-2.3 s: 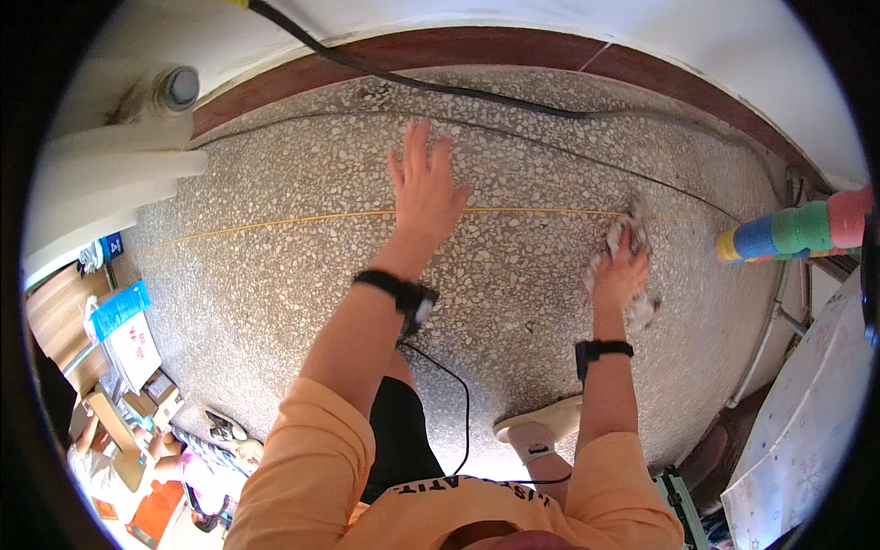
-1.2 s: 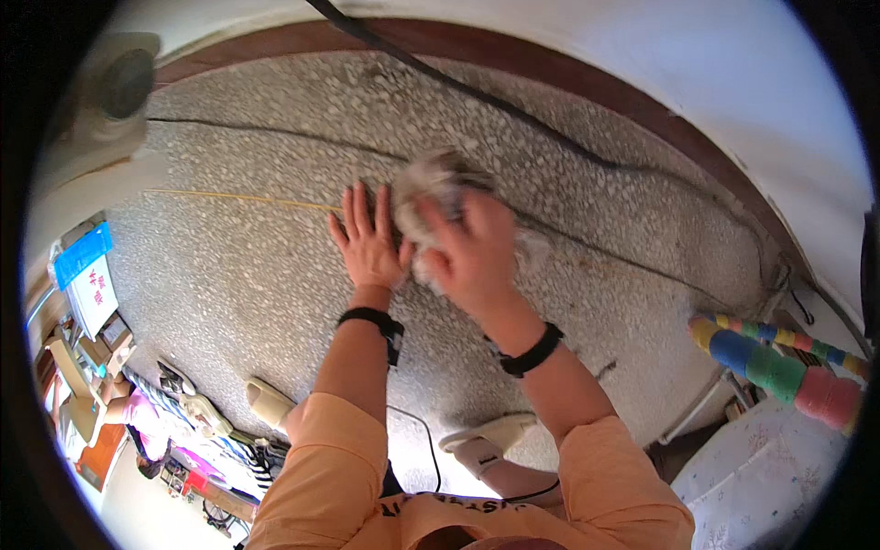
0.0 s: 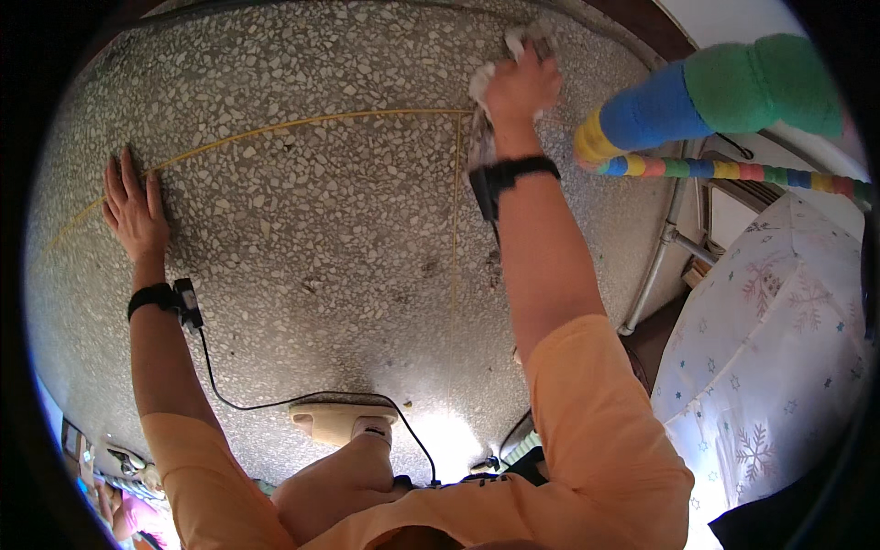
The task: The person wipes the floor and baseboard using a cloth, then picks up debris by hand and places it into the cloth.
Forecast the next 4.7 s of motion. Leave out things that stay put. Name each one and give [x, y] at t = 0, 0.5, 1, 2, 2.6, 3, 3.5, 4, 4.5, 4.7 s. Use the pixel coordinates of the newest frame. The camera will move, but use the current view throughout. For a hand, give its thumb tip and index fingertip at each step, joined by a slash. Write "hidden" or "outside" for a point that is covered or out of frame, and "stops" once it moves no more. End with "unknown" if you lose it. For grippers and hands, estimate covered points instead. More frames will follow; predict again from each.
dirty grey-white cloth: [506, 76] [465, 233] [597, 229] [603, 267] [606, 313] [526, 347] [514, 335] [601, 252] [614, 205] [610, 209]
left hand: [150, 174]/[125, 147] [138, 164]/[125, 140] [196, 161]/[151, 118] [217, 157]/[162, 112] [178, 149]/[155, 99] [198, 141]/[158, 97] [209, 146]/[156, 101] [388, 141]/[352, 60] [407, 175]/[368, 85] [410, 183]/[366, 104]
right hand: [501, 67]/[519, 47] [491, 247]/[489, 223] [586, 230]/[594, 234] [637, 268]/[628, 246] [610, 315]/[604, 301] [532, 350]/[549, 335] [494, 349]/[516, 325] [586, 266]/[604, 254] [605, 217]/[622, 207] [623, 211]/[629, 190]

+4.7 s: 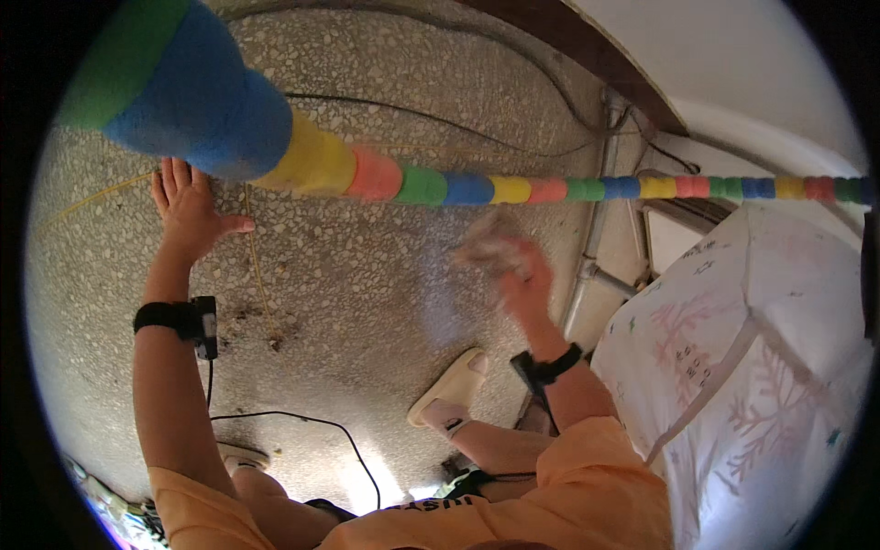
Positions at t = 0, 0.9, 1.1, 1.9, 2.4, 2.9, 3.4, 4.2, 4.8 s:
dirty grey-white cloth: [491, 247] [439, 46] [588, 73] outside outside outside [687, 124] [585, 101] outside
left hand: [239, 230]/[199, 151] [197, 188]/[187, 141] unknown
right hand: [509, 250]/[518, 223] [478, 56]/[479, 48] [604, 74]/[605, 67] outside outside outside [685, 132]/[694, 132] [600, 97]/[604, 97] [380, 35]/[384, 7]

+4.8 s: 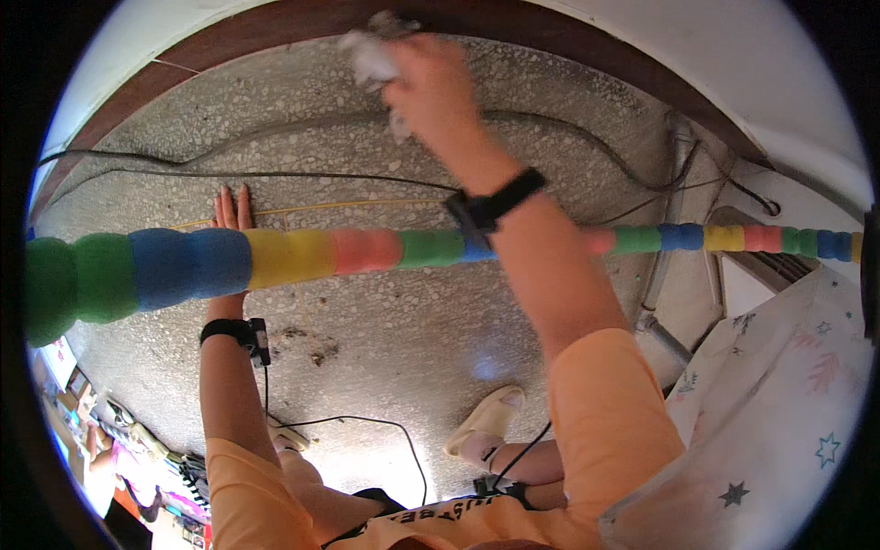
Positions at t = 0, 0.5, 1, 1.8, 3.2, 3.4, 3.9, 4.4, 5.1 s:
dirty grey-white cloth: [377, 55] [384, 79] [525, 283] [400, 259] [600, 102] [567, 84] [298, 75] [539, 335] [447, 73]
thick black cable: [296, 125] [296, 125] [296, 125] [177, 217] [165, 197] [160, 198] [164, 197] [181, 195] [109, 186]
thin black cable: [316, 175] [316, 175] [316, 175] [316, 175] [316, 175] [316, 175] [316, 175] [240, 179] [176, 142]
left hand: [267, 229]/[242, 187] [277, 233]/[251, 182] [307, 248]/[263, 176] [191, 190]/[194, 173] [194, 189]/[198, 174] [194, 193]/[199, 179] [194, 192]/[199, 178] [199, 188]/[206, 174] [100, 203]/[91, 182]
right hand: [402, 89]/[402, 59] [411, 80]/[407, 53] [516, 298]/[543, 282] [386, 277]/[402, 251] [636, 98]/[633, 91] [562, 78]/[581, 77] [320, 75]/[323, 61] [550, 332]/[569, 309] [413, 87]/[434, 79]

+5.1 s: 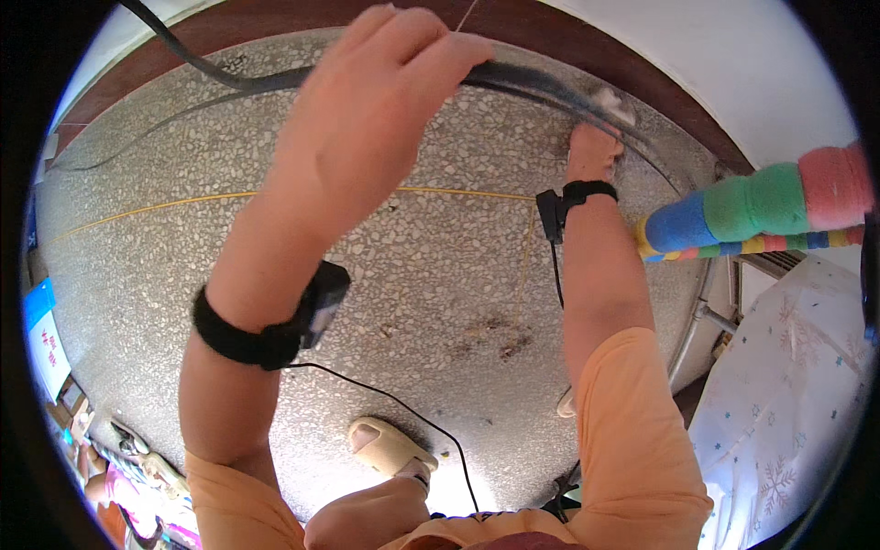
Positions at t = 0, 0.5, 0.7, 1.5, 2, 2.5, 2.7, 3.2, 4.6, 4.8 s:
dirty grey-white cloth: [605, 117] [392, 161] [431, 138] [424, 282] [463, 260] [528, 173] [516, 282] [643, 296] [687, 191] [667, 168]
thick black cable: [474, 71] outside outside [438, 36] [429, 71] [428, 46] [441, 108] [610, 128] stops
thin black cable: [481, 85] outside [448, 6] [452, 47] [468, 82] [464, 60] [487, 120] [524, 181] hidden [581, 116]
left hand: [437, 79]/[477, 40] outside [392, 14]/outside [408, 51]/[441, 20] [401, 74]/[416, 54] [383, 57]/[393, 39] [393, 113]/[403, 90] [501, 184]/[519, 158] [572, 1]/outside [545, 105]/[559, 62]
right hand: [578, 121]/[589, 118] [412, 191]/[398, 176] [453, 159]/[449, 141] [427, 280]/[412, 272] [464, 283]/[454, 258] [517, 199]/[520, 172] [523, 310]/[515, 290] [653, 309]/[659, 297] [683, 210]/[692, 190] [663, 185]/[671, 177]

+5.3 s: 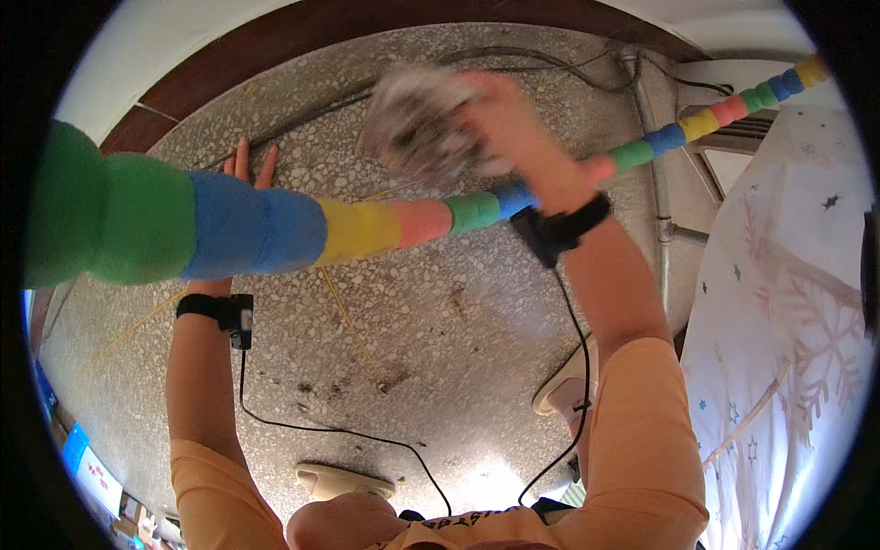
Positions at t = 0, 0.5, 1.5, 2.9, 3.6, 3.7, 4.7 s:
dirty grey-white cloth: [424, 124] [430, 76] [559, 149] [279, 219] [437, 178] [440, 224] [612, 197]
thick black cable: [316, 113] [316, 113] [229, 163] [181, 158] [203, 209] stops
thin black cable: [330, 110] [330, 110] [243, 143] [207, 131] [352, 132] stops
multicolored foam hula hoop: [470, 212] [470, 212] [470, 212] [470, 212] [470, 212] [470, 212] [533, 148]
left hand: [260, 197]/[271, 149] [260, 200]/[270, 145] [259, 205]/[247, 142] [180, 177]/[184, 143] [304, 277]/[280, 210] [324, 283]/[294, 207] [419, 12]/[383, 8]
right hand: [456, 114]/[441, 92] [446, 80]/[432, 61] [598, 194]/[596, 161] [296, 287]/[268, 272] [412, 224]/[416, 183] [417, 240]/[416, 198] [610, 190]/[614, 182]

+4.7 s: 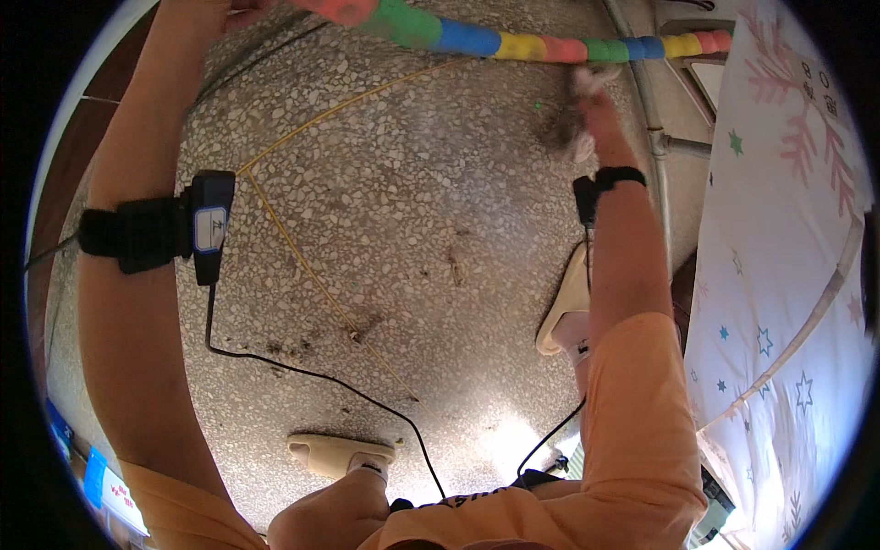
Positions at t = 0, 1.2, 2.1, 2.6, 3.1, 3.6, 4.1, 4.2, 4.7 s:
dirty grey-white cloth: [584, 107] [370, 155] [401, 155] [220, 334] [506, 209] [475, 200] [455, 217] [488, 181] [278, 264]
multicolored foam hula hoop: [467, 39] [439, 60] stops
left hand: outside [183, 351]/[154, 348] [198, 335]/[173, 310] [178, 377]/[161, 362] [155, 373]/[140, 344] [194, 499]/[174, 470] [183, 485]/[169, 453] [183, 469]/[176, 443] [214, 426]/[213, 405]
right hand: [582, 100]/[585, 92] [366, 201]/[365, 176] [376, 170]/[400, 136] [239, 348]/[215, 352] [550, 220]/[526, 154] [483, 238]/[479, 206] [482, 214]/[481, 171] [508, 172]/[511, 134] [312, 294]/[279, 265]

